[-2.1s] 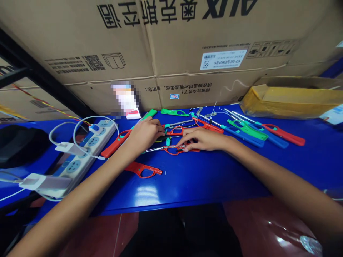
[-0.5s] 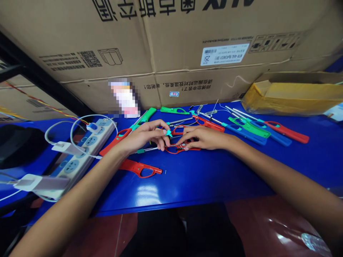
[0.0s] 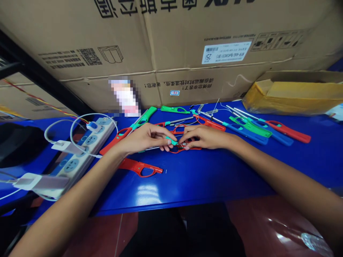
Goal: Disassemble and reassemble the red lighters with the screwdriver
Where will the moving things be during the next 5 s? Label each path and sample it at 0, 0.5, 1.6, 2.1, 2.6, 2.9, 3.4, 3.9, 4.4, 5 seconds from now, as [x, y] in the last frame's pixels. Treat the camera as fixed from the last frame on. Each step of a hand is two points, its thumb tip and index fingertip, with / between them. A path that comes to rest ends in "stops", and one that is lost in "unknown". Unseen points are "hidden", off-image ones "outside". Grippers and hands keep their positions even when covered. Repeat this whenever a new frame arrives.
left hand: [172, 142]/[177, 141] [173, 141]/[177, 140] [169, 144]/[173, 146] [169, 144]/[172, 147] [171, 145]/[175, 148] [171, 145]/[175, 148] [172, 145]/[175, 146] [174, 143]/[176, 147] stops

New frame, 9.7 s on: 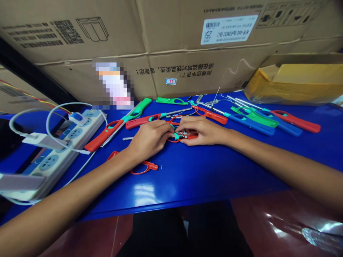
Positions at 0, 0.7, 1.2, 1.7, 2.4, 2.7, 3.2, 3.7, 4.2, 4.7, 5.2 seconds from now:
left hand: [171, 132]/[173, 135] [172, 132]/[174, 135] [173, 134]/[175, 137] [162, 131]/[177, 136] [171, 134]/[173, 138] stops

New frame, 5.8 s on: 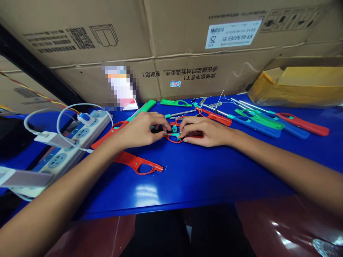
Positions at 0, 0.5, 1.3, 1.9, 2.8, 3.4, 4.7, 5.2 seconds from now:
small teal lighter trigger: [177, 136] [179, 138] [179, 137] [179, 135] [182, 138] [184, 139] [182, 137] [180, 135]
left hand: [168, 133]/[172, 132] [173, 135]/[172, 137] [172, 133]/[172, 137] [181, 138]/[178, 134] [177, 134]/[184, 136] [178, 134]/[185, 138] [177, 134]/[179, 135] [174, 132]/[175, 135]
right hand: [186, 140]/[180, 142] [183, 141]/[178, 139] [183, 137]/[182, 139] [183, 137]/[181, 134] [185, 137]/[183, 134] [186, 137]/[186, 135] [187, 142]/[181, 133] [182, 141]/[177, 130]

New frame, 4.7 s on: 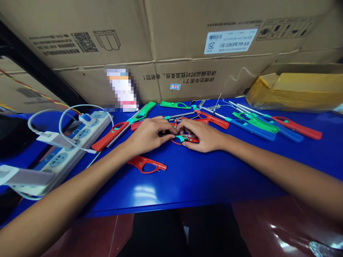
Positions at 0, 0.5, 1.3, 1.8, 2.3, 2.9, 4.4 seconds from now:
right hand: [185, 143]/[180, 135] [181, 142]/[176, 132] [180, 141]/[177, 136] [181, 139]/[174, 135] [181, 138]/[174, 134] [177, 144]/[178, 134] [177, 145]/[177, 131]

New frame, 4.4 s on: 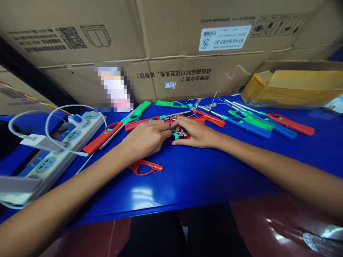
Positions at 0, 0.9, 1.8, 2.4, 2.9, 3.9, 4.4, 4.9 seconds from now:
left hand: [169, 134]/[168, 139] [168, 134]/[170, 135] [162, 133]/[169, 137] [163, 135]/[169, 138] [166, 139]/[175, 140] [164, 136]/[171, 137] [165, 137]/[171, 138] [158, 136]/[161, 134]
right hand: [173, 145]/[173, 131] [176, 136]/[171, 132] [175, 137]/[170, 130] [174, 138]/[176, 138] [177, 131]/[175, 130] [186, 132]/[176, 136] [184, 142]/[176, 141] [186, 142]/[179, 135]

